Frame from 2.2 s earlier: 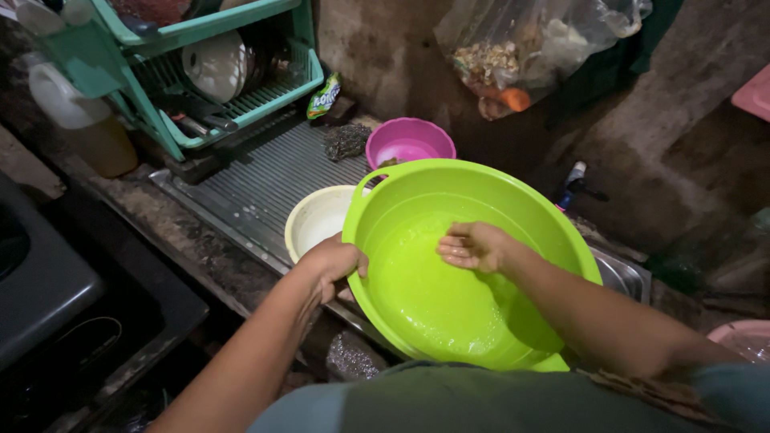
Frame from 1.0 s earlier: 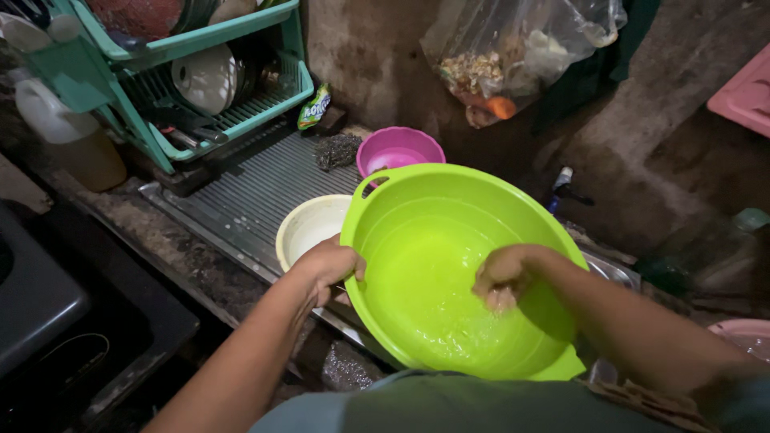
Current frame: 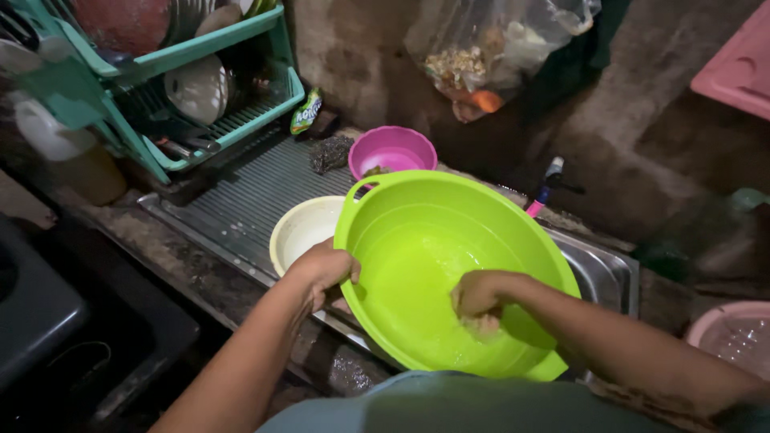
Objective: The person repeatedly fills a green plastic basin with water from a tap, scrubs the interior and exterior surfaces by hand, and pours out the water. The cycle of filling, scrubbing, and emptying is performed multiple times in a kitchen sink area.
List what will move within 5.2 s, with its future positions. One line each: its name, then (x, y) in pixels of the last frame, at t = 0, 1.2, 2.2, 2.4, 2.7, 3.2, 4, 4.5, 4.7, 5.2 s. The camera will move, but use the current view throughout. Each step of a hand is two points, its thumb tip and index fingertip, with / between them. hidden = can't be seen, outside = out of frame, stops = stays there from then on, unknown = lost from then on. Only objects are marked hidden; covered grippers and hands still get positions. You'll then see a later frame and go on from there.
green plastic basin: (455, 275) (467, 260) (496, 279) (494, 276) (500, 281) (504, 281) (495, 263) (453, 212) (454, 204) (457, 203)
left hand: (354, 276)/(363, 243) (381, 246)/(398, 211) (397, 266)/(413, 244) (394, 269)/(413, 243) (396, 270)/(413, 242) (398, 267)/(421, 242) (397, 263)/(412, 233) (387, 240)/(388, 203) (387, 239)/(387, 198) (391, 235)/(394, 199)
right hand: (469, 316)/(464, 316) (492, 337)/(490, 335) (463, 279)/(464, 266) (464, 272)/(471, 256) (432, 286)/(431, 283) (452, 264)/(463, 257) (473, 315)/(471, 314) (440, 295)/(444, 296) (500, 287)/(503, 278) (502, 289)/(506, 281)

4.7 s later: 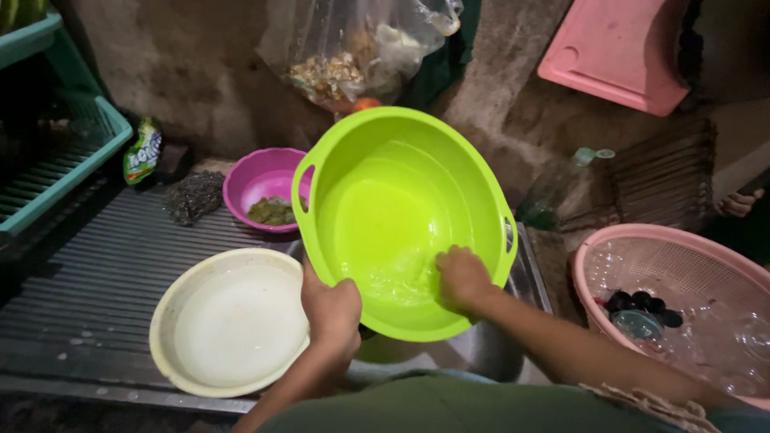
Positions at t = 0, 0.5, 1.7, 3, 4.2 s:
green plastic basin: (403, 224) (408, 222) (419, 230) (412, 220) (434, 245)
left hand: (348, 281)/(328, 237) (352, 277)/(338, 236) (357, 276)/(348, 241) (349, 280)/(337, 247) (448, 341)/(439, 324)
right hand: (444, 279)/(443, 270) (445, 280)/(445, 271) (384, 304)/(387, 300) (489, 264)/(479, 267) (522, 262)/(518, 260)

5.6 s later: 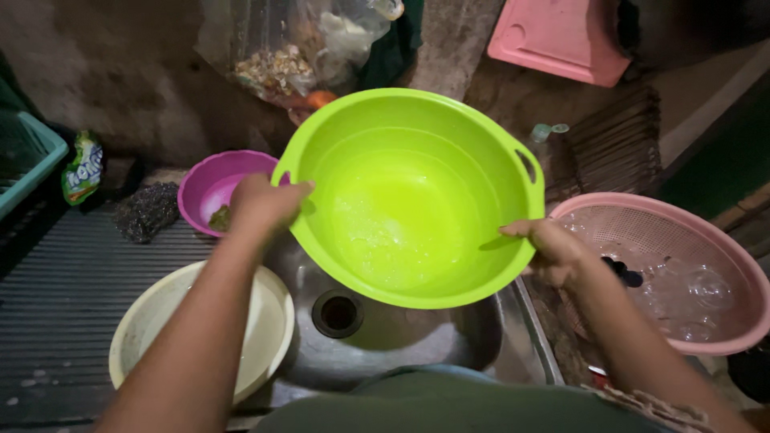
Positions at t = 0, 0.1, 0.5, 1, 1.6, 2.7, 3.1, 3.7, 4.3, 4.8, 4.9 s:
green plastic basin: (409, 198) (398, 200) (384, 192) (426, 189) (375, 197) (399, 258) (404, 252) (402, 248) (402, 253) (403, 262) (403, 262)
black tap handle: hidden hidden hidden hidden hidden (423, 154) (417, 167) (410, 164) stops
left hand: (307, 189)/(285, 183) (305, 190)/(297, 178) (310, 173)/(312, 122) (355, 202)/(391, 141) (301, 197)/(299, 134) (345, 282)/(329, 256) (345, 275)/(331, 247) (341, 272)/(334, 243) (343, 275)/(333, 246) (341, 286)/(333, 255) (340, 286)/(331, 255)
right hand: (505, 230)/(496, 235) (491, 238)/(483, 240) (435, 259)/(426, 259) (411, 259)/(400, 262) (426, 252)/(418, 256) (479, 248)/(493, 240) (418, 185)/(430, 159) (417, 191)/(423, 163) (418, 195)/(417, 169) stops

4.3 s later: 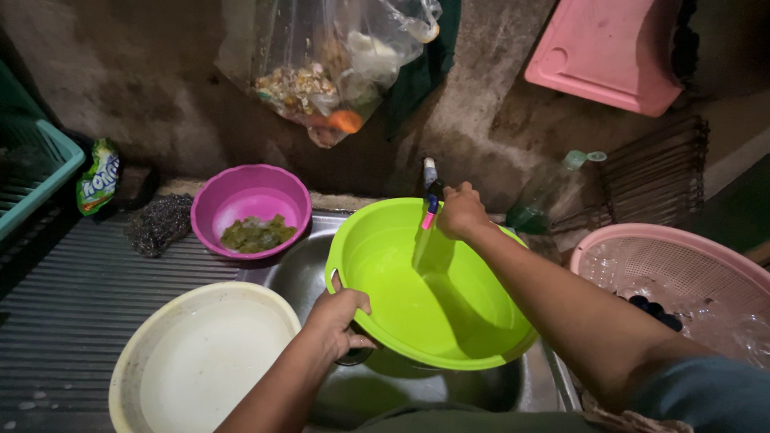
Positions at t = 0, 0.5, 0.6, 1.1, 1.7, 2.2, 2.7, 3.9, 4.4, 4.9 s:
green plastic basin: (431, 284) (431, 293) (431, 292) (426, 297) (430, 315) (424, 316) (433, 304) (443, 328) (461, 317) (477, 312)
left hand: (368, 307)/(357, 271) (365, 317)/(356, 281) (364, 317)/(355, 280) (357, 323)/(341, 285) (345, 335)/(341, 297) (317, 333)/(317, 298) (348, 246)/(340, 217) (375, 375)/(385, 354) (380, 375)/(375, 326) (385, 365)/(386, 322)
right hand: (447, 220)/(446, 191) (446, 216)/(445, 189) (449, 219)/(446, 191) (457, 201)/(446, 193) (465, 224)/(474, 214) (493, 266)/(494, 255) (514, 262)/(508, 251) (474, 296)/(489, 269) (407, 311)/(416, 275) (399, 314)/(404, 278)

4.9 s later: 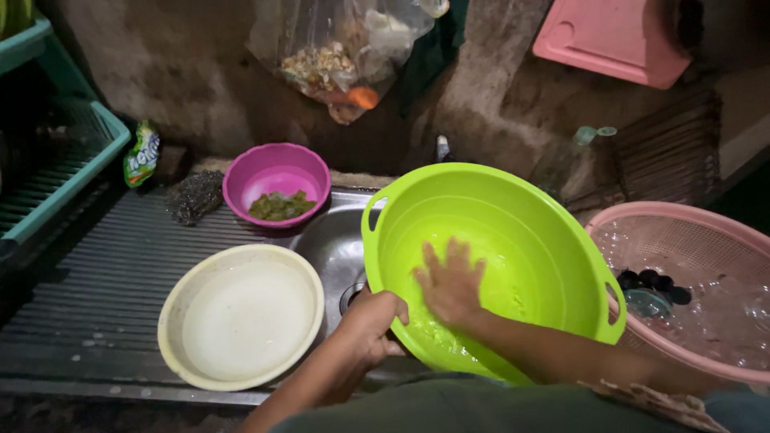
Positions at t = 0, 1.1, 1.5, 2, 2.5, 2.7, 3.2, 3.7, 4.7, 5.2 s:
green plastic basin: (491, 274) (489, 281) (487, 280) (485, 275) (482, 260) (469, 251) (442, 231) (441, 220) (440, 217) (441, 209)
left hand: (404, 318)/(405, 283) (415, 323)/(422, 292) (411, 323)/(409, 287) (408, 321)/(405, 290) (410, 312)/(408, 271) (403, 299)/(397, 254) (384, 291)/(371, 239) (387, 294)/(365, 237) (389, 289)/(365, 241) (392, 291)/(361, 236)
right hand: (417, 279)/(423, 248) (421, 304)/(420, 271) (422, 289)/(425, 263) (428, 283)/(440, 257) (437, 269)/(442, 240) (445, 271)/(459, 239) (441, 298)/(436, 292) (439, 281)/(438, 277) (430, 290)/(428, 279) (443, 278)/(444, 272)

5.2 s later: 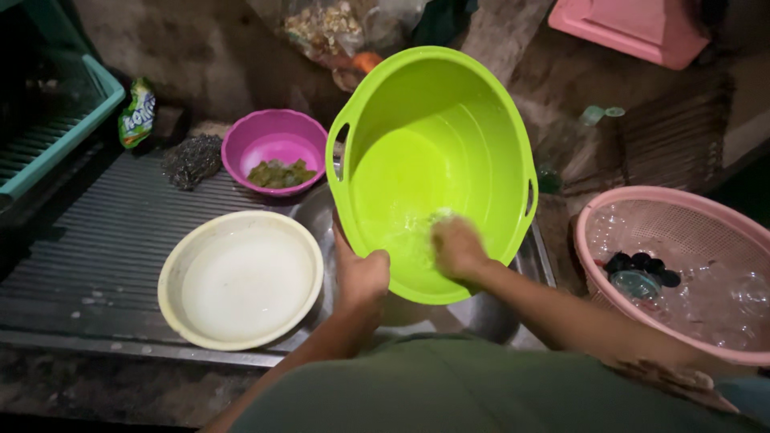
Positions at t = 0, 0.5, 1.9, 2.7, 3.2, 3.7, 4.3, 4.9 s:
green plastic basin: (431, 176) (434, 178) (417, 187) (427, 207) (425, 209) (418, 211) (429, 131) (387, 174)
left hand: (379, 258)/(348, 203) (380, 258)/(358, 200) (369, 246)/(344, 193) (374, 245)/(347, 196) (370, 239)/(338, 193) (351, 212)/(324, 185) (424, 220)/(397, 197) (385, 268)/(376, 244)
right hand: (430, 249)/(432, 244) (437, 245)/(437, 231) (439, 251)/(436, 240) (447, 265)/(442, 251) (442, 255)/(440, 243) (475, 233)/(466, 240) (471, 213)/(458, 213) (460, 204)/(467, 188)

